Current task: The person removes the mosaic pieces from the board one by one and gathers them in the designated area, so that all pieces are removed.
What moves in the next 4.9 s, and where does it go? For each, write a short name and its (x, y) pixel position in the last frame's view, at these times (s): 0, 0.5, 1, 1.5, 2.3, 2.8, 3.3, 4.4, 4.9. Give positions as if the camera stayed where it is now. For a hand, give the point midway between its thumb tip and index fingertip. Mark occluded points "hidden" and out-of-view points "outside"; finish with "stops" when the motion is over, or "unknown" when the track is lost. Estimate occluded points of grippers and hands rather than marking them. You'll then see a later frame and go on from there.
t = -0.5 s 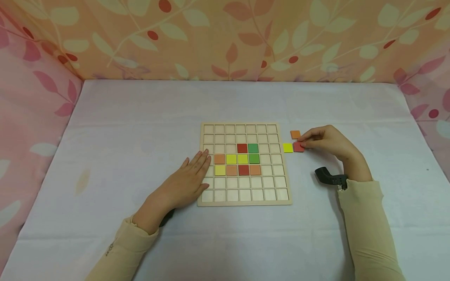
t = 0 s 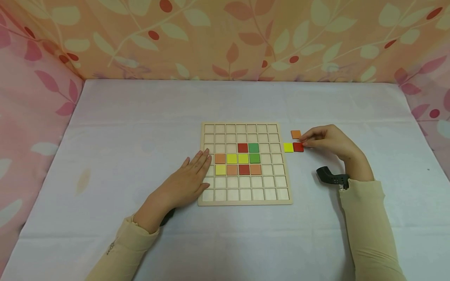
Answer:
right hand: (302, 142) (301, 142) (301, 143) (303, 147) (306, 143) (300, 139) (274, 140) (244, 144) (243, 146)

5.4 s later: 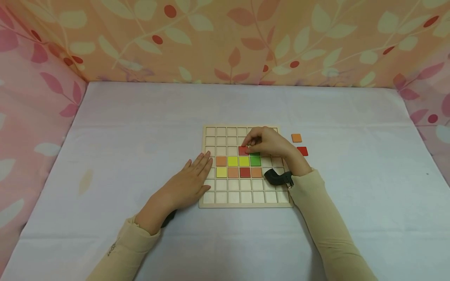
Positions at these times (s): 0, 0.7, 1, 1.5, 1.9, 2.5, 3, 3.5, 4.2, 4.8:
red square tile: (243, 151) (244, 151) (244, 151) (245, 149) (246, 147) (246, 147) (250, 146) (257, 145) (279, 146) (296, 148)
right hand: (243, 150) (243, 149) (243, 149) (244, 147) (245, 144) (247, 143) (250, 143) (258, 142) (281, 143) (297, 143)

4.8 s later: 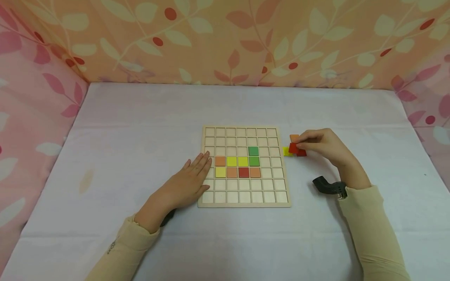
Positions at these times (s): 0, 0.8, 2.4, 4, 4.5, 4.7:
red square tile: (294, 148) (306, 147) (316, 150) stops
right hand: (296, 144) (307, 145) (317, 146) (317, 144) (307, 145) (300, 146)

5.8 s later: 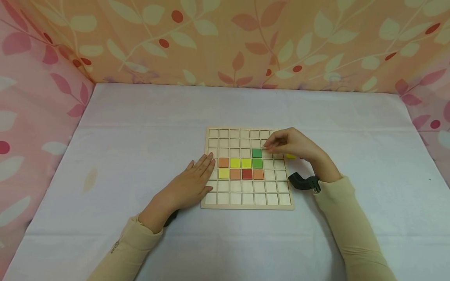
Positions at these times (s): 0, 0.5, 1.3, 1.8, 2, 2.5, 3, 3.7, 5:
green square tile: (257, 153) (257, 153) (256, 153) (257, 153) (256, 153) (256, 153) (257, 154) (264, 152) (279, 154)
right hand: (267, 150) (259, 152) (257, 152) (257, 153) (257, 152) (257, 151) (259, 152) (265, 150) (280, 150)

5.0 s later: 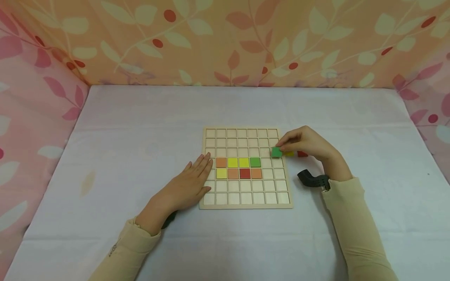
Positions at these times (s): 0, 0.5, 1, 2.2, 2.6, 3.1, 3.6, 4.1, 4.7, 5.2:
green square tile: (276, 152) (284, 150) (291, 148) (309, 147) (314, 148) (323, 147) (329, 149) stops
right hand: (278, 148) (286, 146) (294, 145) (311, 143) (315, 143) (326, 142) (332, 144) (332, 144) (332, 140) (325, 135)

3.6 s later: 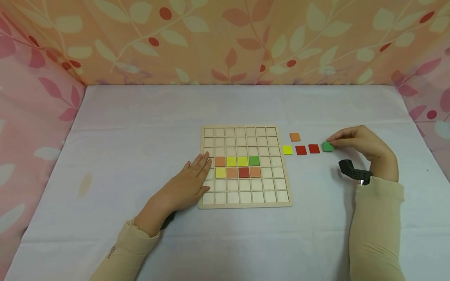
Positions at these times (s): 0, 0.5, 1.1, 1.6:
right hand: (331, 141) (331, 142) (331, 138) (324, 132)

